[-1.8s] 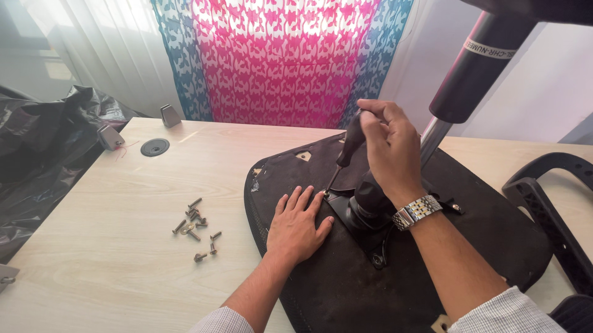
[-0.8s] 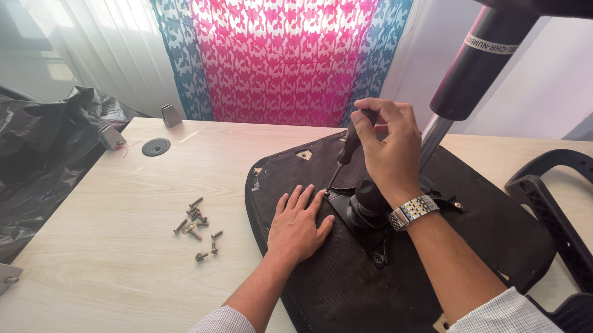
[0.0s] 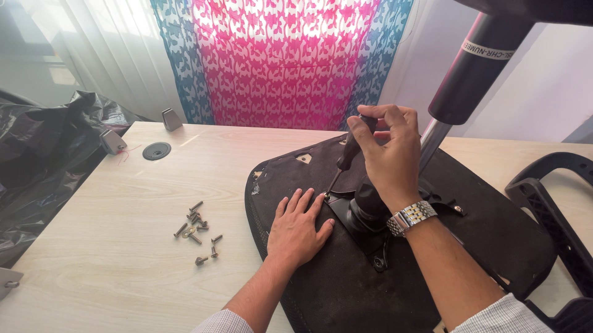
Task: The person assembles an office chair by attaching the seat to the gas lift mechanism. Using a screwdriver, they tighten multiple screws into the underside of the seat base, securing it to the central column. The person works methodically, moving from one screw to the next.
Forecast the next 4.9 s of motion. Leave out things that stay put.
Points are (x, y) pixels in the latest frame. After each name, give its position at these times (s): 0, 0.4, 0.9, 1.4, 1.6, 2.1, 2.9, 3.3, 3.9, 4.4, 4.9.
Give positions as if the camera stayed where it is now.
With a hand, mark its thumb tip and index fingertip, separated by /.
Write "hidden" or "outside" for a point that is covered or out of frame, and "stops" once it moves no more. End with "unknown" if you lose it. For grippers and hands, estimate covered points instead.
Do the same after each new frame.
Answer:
right hand: (358, 120)/(363, 110) (356, 119)/(360, 108) (354, 116)/(361, 103) (342, 122)/(343, 106) (350, 122)/(346, 110) (353, 118)/(351, 111) (349, 121)/(351, 108) (352, 121)/(354, 109) (366, 132)/(367, 116) (356, 135)/(361, 111) (354, 138)/(359, 111)

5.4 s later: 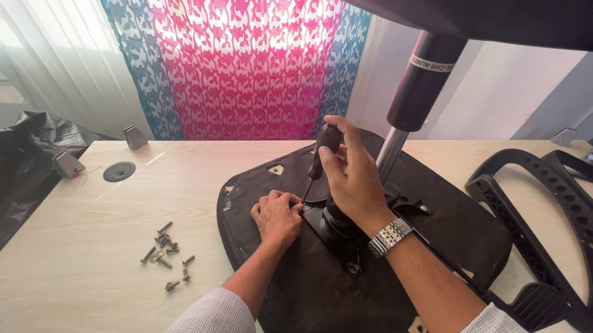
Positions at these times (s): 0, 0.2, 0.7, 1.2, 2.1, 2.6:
right hand: (323, 150)/(329, 118) (316, 147)/(323, 115) (308, 141)/(309, 110) (315, 136)/(313, 107) (309, 136)/(310, 116) (318, 134)/(310, 115)

